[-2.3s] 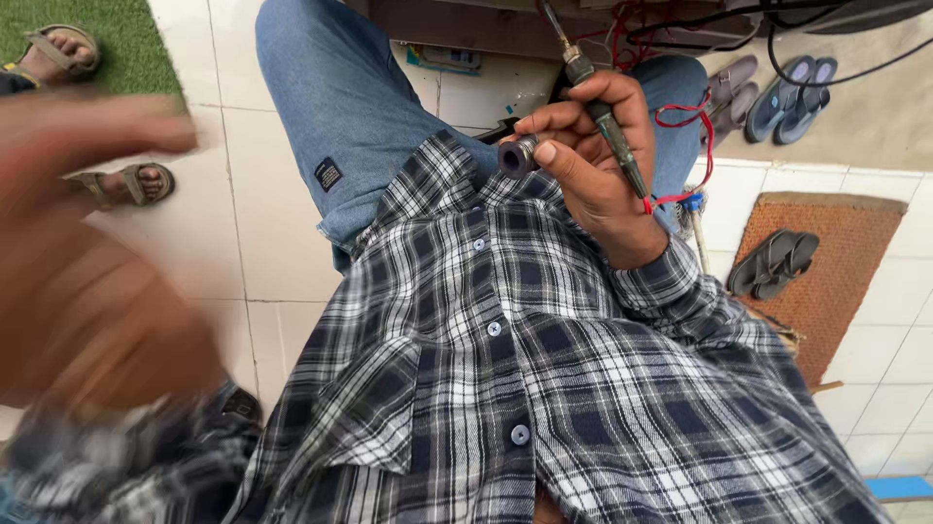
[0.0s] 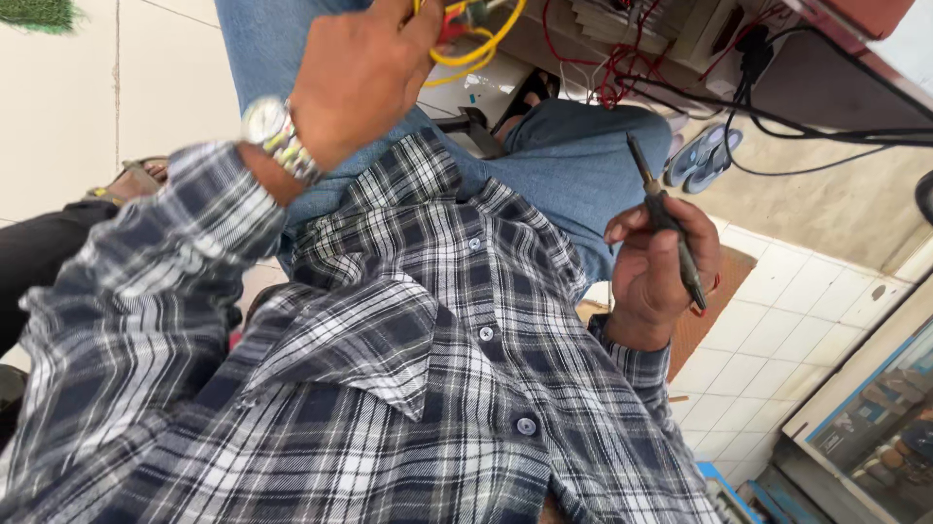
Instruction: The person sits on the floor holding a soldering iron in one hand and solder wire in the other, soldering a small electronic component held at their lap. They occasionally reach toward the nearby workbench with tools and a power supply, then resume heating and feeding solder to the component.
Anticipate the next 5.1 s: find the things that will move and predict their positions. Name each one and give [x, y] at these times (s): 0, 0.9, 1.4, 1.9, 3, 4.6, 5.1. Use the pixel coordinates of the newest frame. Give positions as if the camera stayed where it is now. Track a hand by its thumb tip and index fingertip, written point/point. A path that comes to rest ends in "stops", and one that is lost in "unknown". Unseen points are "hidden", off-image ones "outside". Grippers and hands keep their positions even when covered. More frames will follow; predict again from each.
dark soldering iron with red wire: [660, 215] [674, 280] [655, 247] [667, 191] [640, 186] [647, 222] [648, 229]
red-handled soldering iron with yellow cord: hidden [440, 263] [439, 253] [388, 186] [299, 133] hidden hidden
right hand: [681, 248]/[672, 209] [550, 336]/[652, 312] [548, 313]/[640, 296] [605, 254]/[651, 229] [614, 228]/[635, 200] [620, 260]/[637, 237] [646, 272]/[641, 241]

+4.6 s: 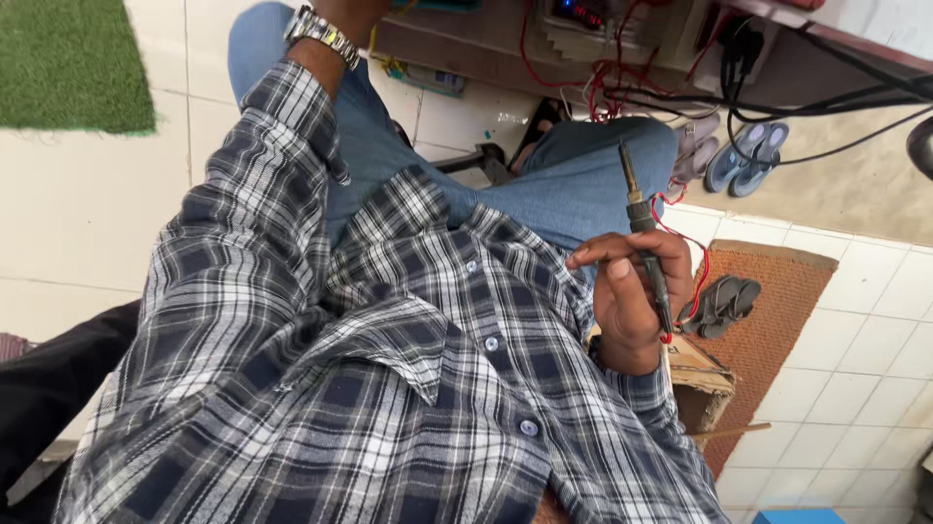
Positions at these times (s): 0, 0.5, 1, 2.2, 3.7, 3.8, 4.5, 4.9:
dark soldering iron with red wire: [641, 221] [641, 228] [646, 231] [603, 238] [615, 198] [613, 198] [557, 151] [562, 155]
right hand: [620, 263]/[634, 238] [644, 271]/[636, 241] [688, 266]/[662, 227] [624, 252]/[621, 224] [657, 200]/[626, 193] [652, 204]/[624, 191] [558, 142]/[554, 117] [554, 139]/[556, 124]

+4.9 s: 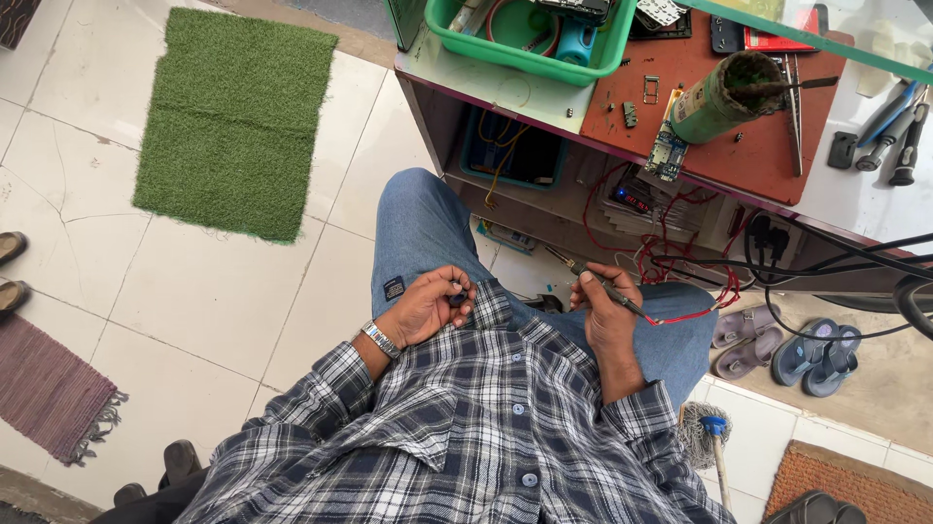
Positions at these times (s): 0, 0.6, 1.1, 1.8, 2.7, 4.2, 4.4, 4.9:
dark soldering iron with red wire: [589, 275] [589, 278] [593, 297] [625, 322] [670, 338] [606, 293] [613, 298] [617, 300]
left hand: [464, 281]/[471, 279] [470, 280]/[477, 279] [469, 286]/[481, 281] [478, 294]/[475, 298] [487, 308]/[485, 307] [486, 290]/[486, 282] [494, 298]/[492, 292] [501, 299]/[498, 289]
right hand: [583, 261]/[585, 251] [579, 272]/[589, 256] [596, 301]/[600, 289] [650, 328]/[635, 325] [690, 358]/[684, 336] [613, 278]/[602, 275] [629, 288]/[614, 275] [634, 288]/[622, 276]

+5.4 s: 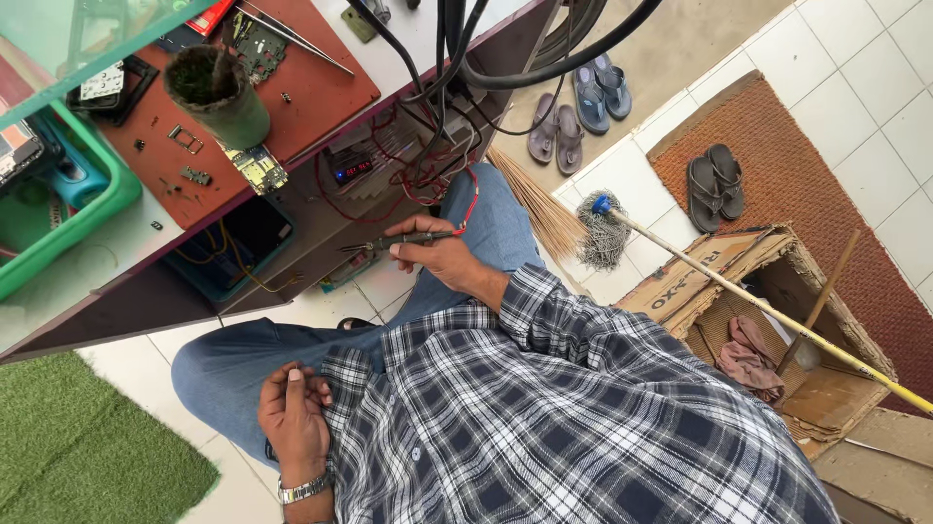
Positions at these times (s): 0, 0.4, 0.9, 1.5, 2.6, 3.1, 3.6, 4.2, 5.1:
dark soldering iron with red wire: [397, 242] [408, 229] [396, 271] [392, 273] [385, 286] [342, 313] [394, 277] [407, 282] [423, 269]
small purple spool of solder wire: hidden hidden [268, 409] [275, 399] [280, 393] [324, 384] [294, 387] [281, 379] [301, 371]
left hand: [292, 364]/[296, 359] [289, 380]/[296, 371] [282, 393]/[283, 388] [290, 374]/[277, 376] [301, 394]/[278, 376] [341, 388]/[328, 372] [314, 392]/[281, 378] [303, 382]/[261, 368] [325, 372]/[280, 358]
right hand: [385, 242]/[378, 227] [417, 242]/[412, 223] [411, 274]/[405, 259] [402, 248]/[392, 270] [404, 261]/[390, 277] [360, 347]/[351, 324] [382, 294]/[371, 284] [416, 265]/[409, 273] [434, 244]/[436, 284]

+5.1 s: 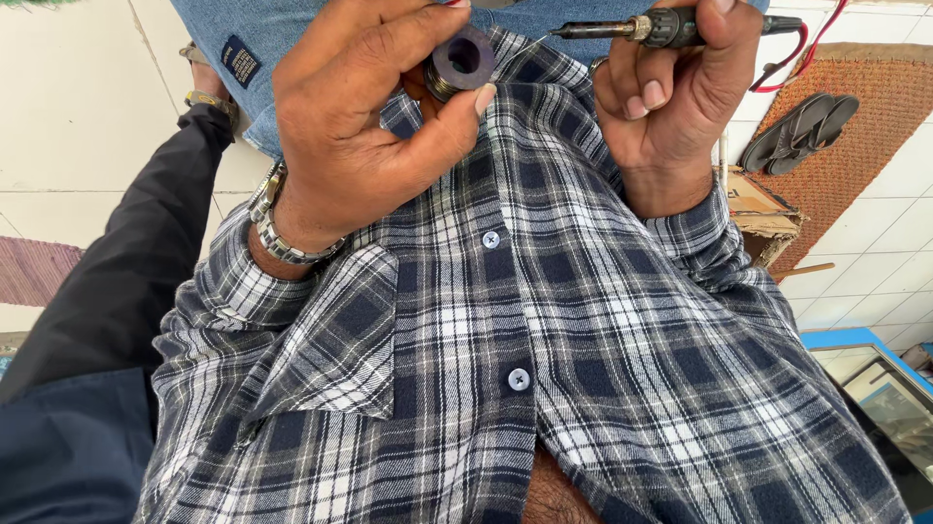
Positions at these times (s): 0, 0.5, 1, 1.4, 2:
right hand: [730, 3]/[666, 69] [728, 4]/[671, 101] [725, 8]/[668, 105] stops

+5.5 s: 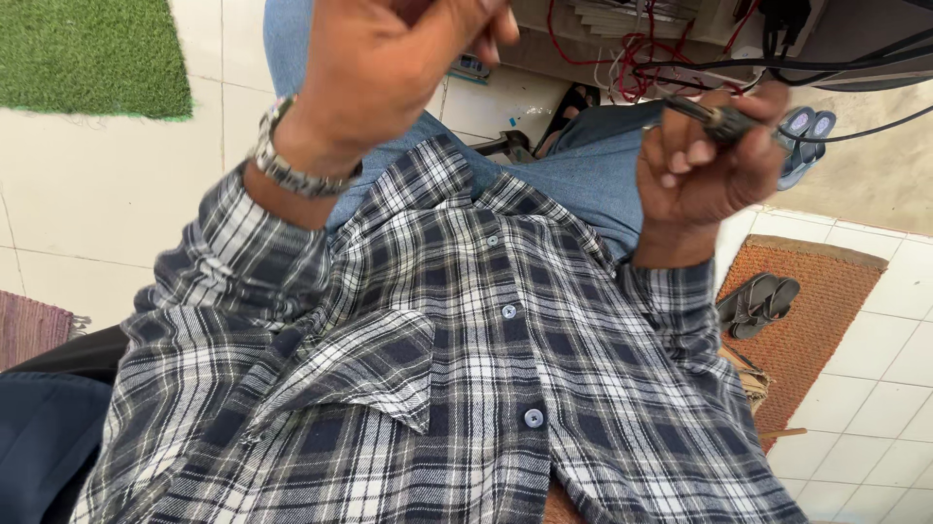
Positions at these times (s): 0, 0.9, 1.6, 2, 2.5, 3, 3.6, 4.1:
dark soldering iron with red wire: [727, 125] [723, 228] [715, 273] [695, 256] [674, 238] [681, 213] [663, 290] [656, 284]
tiny electronic component with metal pins: hidden [480, 183] [474, 210] [446, 192] [491, 182] [521, 193] [522, 207] [521, 209]
left hand: [483, 6]/[501, 20] [459, 186]/[478, 171] [450, 211]/[473, 195] [421, 195]/[445, 179] [479, 189]/[495, 166] [509, 205]/[516, 176] [510, 213]/[517, 185] [513, 217]/[517, 188]
right hand: [774, 133]/[756, 107] [762, 260]/[748, 207] [780, 358]/[732, 293] unknown

